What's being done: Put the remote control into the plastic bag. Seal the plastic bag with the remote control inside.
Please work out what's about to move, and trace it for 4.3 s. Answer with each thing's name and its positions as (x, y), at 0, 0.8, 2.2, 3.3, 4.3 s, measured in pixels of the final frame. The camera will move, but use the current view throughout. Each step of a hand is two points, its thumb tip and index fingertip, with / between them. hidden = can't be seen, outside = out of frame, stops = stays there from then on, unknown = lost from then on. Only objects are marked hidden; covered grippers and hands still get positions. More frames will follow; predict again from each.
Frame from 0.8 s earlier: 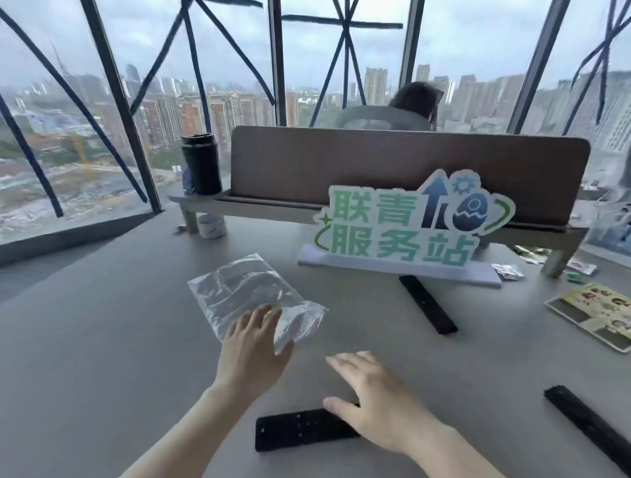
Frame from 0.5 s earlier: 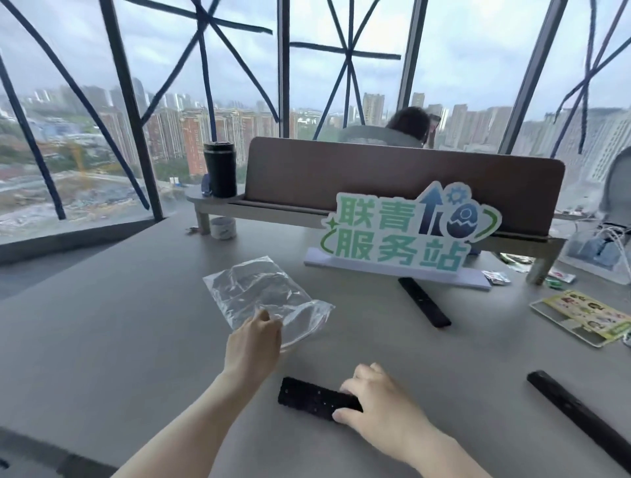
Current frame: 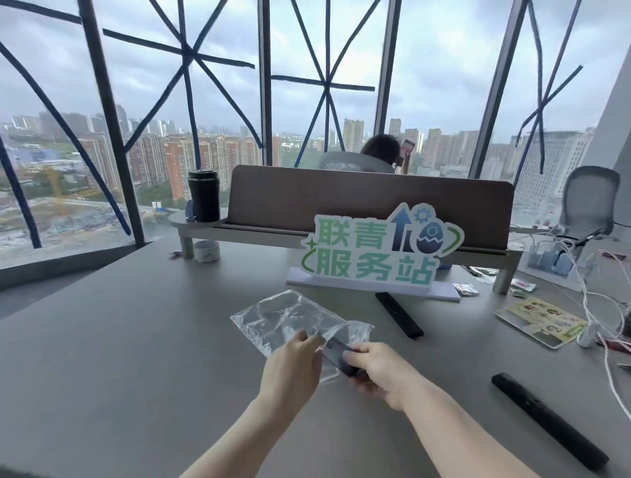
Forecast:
clear plastic zip bag: (296, 327) (304, 326) (330, 353) (369, 325) (483, 384)
black remote control: (347, 361) (328, 338) hidden hidden hidden
long black remote control: (548, 419) (548, 419) (443, 394) hidden hidden
left hand: (318, 349)/(324, 341) (322, 328)/(325, 340) (368, 348)/(372, 357) (325, 302)/(332, 296) (377, 280)/(379, 287)
right hand: (343, 357)/(340, 358) (408, 326)/(411, 336) (467, 404)/(472, 421) (439, 303)/(427, 294) (547, 262)/(539, 274)

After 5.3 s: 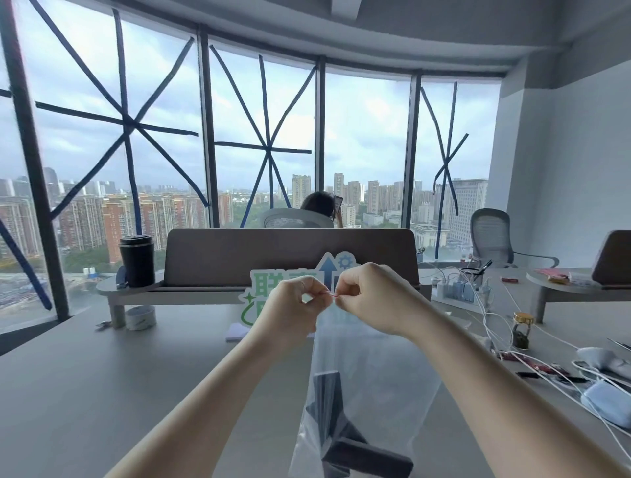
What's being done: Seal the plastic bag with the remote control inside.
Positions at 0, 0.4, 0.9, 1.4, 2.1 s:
clear plastic zip bag: (365, 389) (337, 382) (299, 377) (231, 374) (158, 347)
left hand: (329, 294)/(329, 302) (286, 292)/(288, 301) (236, 290)/(240, 297) (173, 292)/(175, 299) (97, 358)/(101, 359)
right hand: (335, 295)/(337, 304) (351, 299)/(357, 306) (355, 301)/(359, 309) (273, 283)/(292, 293) (178, 360)/(182, 366)

